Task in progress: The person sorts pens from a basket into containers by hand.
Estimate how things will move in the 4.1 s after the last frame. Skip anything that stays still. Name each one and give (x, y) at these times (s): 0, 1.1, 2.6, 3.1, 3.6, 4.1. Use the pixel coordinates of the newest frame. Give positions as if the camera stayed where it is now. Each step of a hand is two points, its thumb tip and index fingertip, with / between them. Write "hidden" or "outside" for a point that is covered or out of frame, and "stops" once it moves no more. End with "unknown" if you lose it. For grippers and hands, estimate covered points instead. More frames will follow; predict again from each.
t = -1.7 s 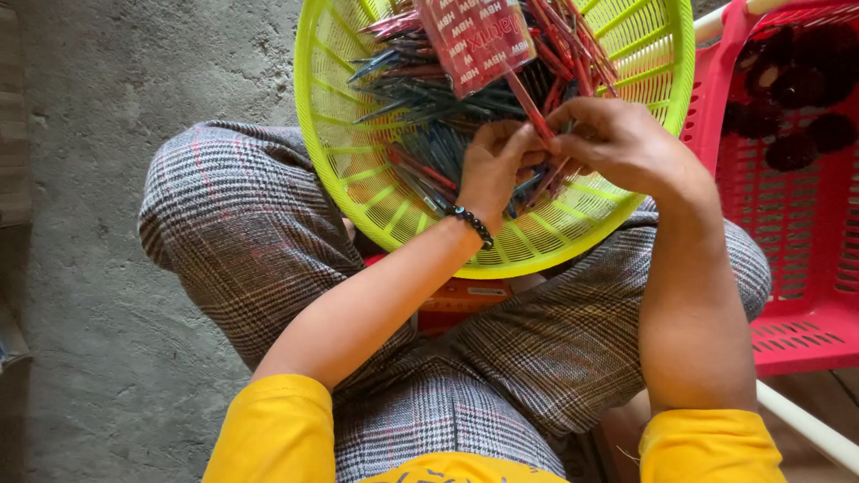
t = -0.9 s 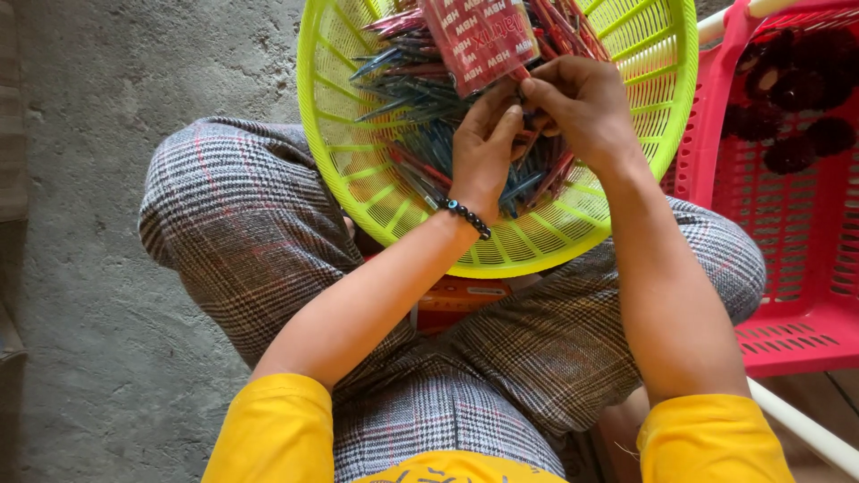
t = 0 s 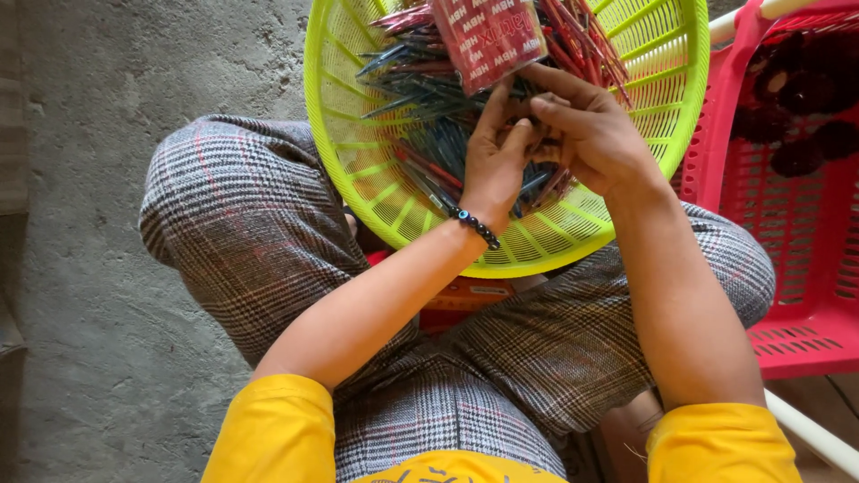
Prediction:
red pen: hidden (552, 123) (515, 88) (509, 76) hidden hidden
left hand: (526, 121)/(513, 73) (537, 141)/(544, 139) (517, 109)/(518, 102) (508, 109)/(506, 83) (455, 109)/(453, 110) (455, 47)/(457, 61)
right hand: (541, 100)/(524, 69) (569, 113)/(560, 87) (529, 109)/(531, 103) (515, 86)/(511, 86) (489, 103)/(495, 113) (527, 87)/(527, 24)

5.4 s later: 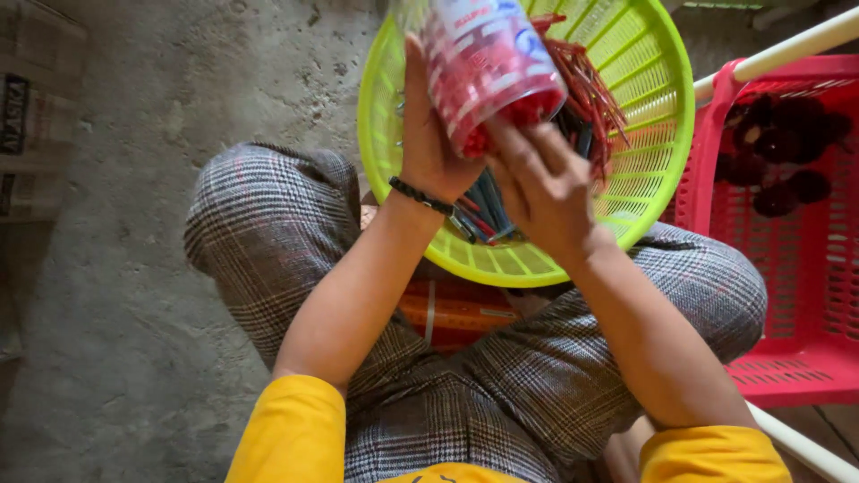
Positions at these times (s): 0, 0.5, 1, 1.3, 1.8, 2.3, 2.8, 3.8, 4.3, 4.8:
clear plastic pen jar with red label: (481, 64) (475, 53) (478, 57) (485, 58) (483, 66) (484, 69) (485, 73) (519, 79) (507, 59) (502, 55)
left hand: (399, 46)/(495, 22) (400, 46)/(491, 26) (411, 48)/(500, 33) (422, 46)/(511, 35) (421, 47)/(488, 35) (424, 47)/(493, 39) (426, 54)/(494, 47) (481, 66)/(521, 73) (532, 117)/(473, 44) (502, 103)/(455, 27)
right hand: (493, 151)/(492, 116) (502, 148)/(512, 114) (511, 133)/(515, 101) (517, 126)/(525, 92) (498, 145)/(502, 105) (515, 134)/(516, 106) (513, 136)/(521, 95) (564, 86)/(564, 54) (562, 57)/(542, 35) (563, 50)/(552, 8)

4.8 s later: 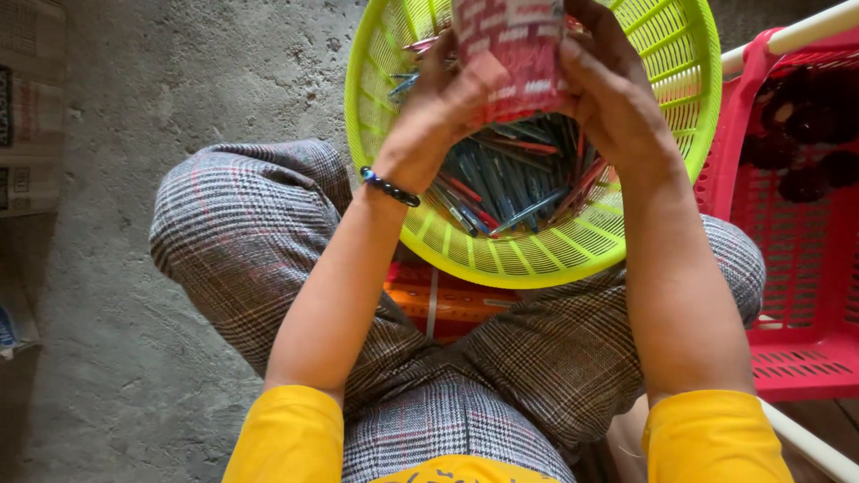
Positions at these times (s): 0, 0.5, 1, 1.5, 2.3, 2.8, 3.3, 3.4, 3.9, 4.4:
clear plastic pen jar with red label: (510, 47) (441, 70) (465, 75) (489, 117) (472, 111) (473, 123) (481, 141) (487, 145) (493, 150) (480, 155)
red pen: hidden hidden (486, 175) (614, 156) (536, 152) (526, 153) hidden hidden hidden hidden
left hand: (511, 99)/(461, 16) (433, 66)/(438, 49) (453, 65)/(468, 55) (478, 103)/(507, 101) (465, 101)/(461, 92) (475, 113)/(474, 103) (482, 140)/(469, 142) (482, 148)/(476, 151) (504, 145)/(476, 106) (550, 246)/(537, 196)
right hand: (577, 39)/outside (465, 187)/(468, 179) (502, 186)/(505, 184) (632, 176)/(624, 170) (547, 181)/(541, 150) (530, 167)/(529, 157) (545, 158)/(536, 136) (552, 157)/(539, 133) (537, 186)/(534, 162) (530, 173)/(533, 158)

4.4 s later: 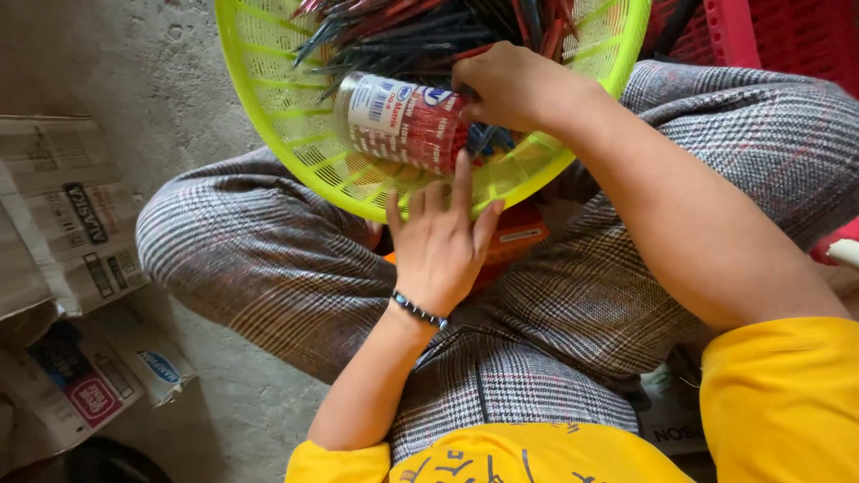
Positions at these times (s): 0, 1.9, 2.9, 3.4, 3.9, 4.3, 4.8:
clear plastic pen jar with red label: (403, 122) (372, 123) stops
red pen: hidden hidden hidden (414, 47) (471, 140) (465, 145) (425, 160)
left hand: (498, 206)/(461, 155) (464, 177)/(450, 150) (466, 180)/(445, 167) (475, 159)/(460, 122) (511, 153)/(516, 110) (500, 153)/(497, 110) (463, 161)/(467, 141)

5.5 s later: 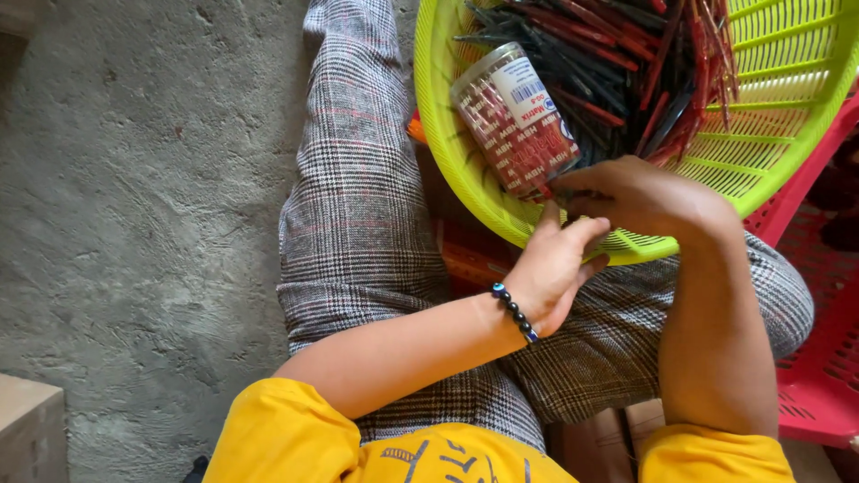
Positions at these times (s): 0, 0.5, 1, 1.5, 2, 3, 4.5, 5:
red pen: hidden hidden hidden hidden (651, 93) (582, 194) (610, 196) (626, 189)
left hand: (600, 221)/(591, 202) (610, 232)/(595, 198) (656, 201)/(657, 177) (637, 80)/(633, 74) (696, 128)/(696, 121) (640, 231)/(626, 201) (643, 242)/(640, 213) (639, 221)/(624, 195)
right hand: (582, 210)/(559, 188) (604, 230)/(551, 188) (738, 93)/(728, 73) (669, 90)/(676, 65) (701, 136)/(685, 107) (613, 217)/(598, 201) (653, 220)/(645, 201) (682, 213)/(672, 195)

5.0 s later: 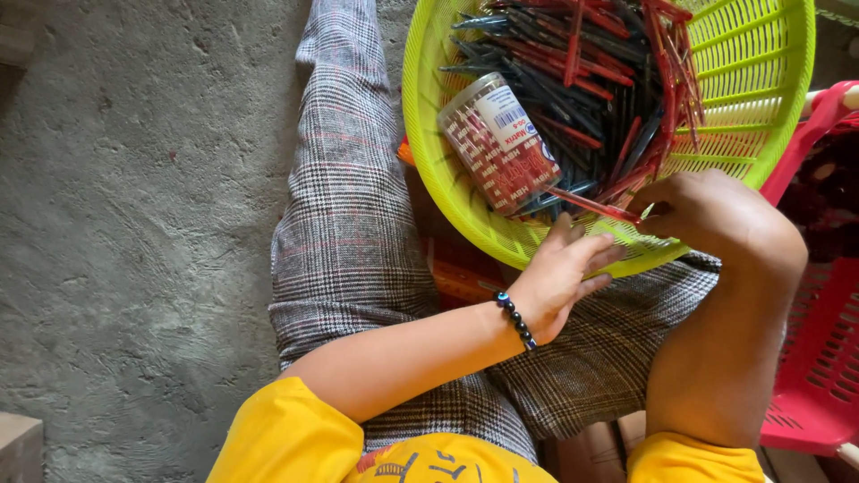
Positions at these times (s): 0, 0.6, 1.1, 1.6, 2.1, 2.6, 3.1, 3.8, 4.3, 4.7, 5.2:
red pen: (595, 207) (601, 209) (600, 209) (586, 213) (582, 212) (573, 207) (572, 209) (570, 211) (574, 214) (560, 205) (545, 189)
left hand: (606, 237)/(592, 213) (606, 242)/(599, 215) (610, 232)/(580, 202) (604, 228)/(596, 206) (607, 230)/(598, 202) (605, 231)/(595, 200) (609, 233)/(601, 198) (610, 236)/(598, 200) (606, 237)/(601, 201) (599, 226)/(591, 195) (591, 213)/(580, 201)
right hand: (646, 229)/(637, 212) (665, 229)/(651, 212) (654, 228)/(641, 213) (632, 246)/(632, 233) (630, 248)/(635, 236) (618, 248)/(621, 229) (621, 252)/(623, 231) (620, 256)/(619, 230) (612, 256)/(616, 233) (592, 245)/(585, 219) (554, 202)/(557, 184)

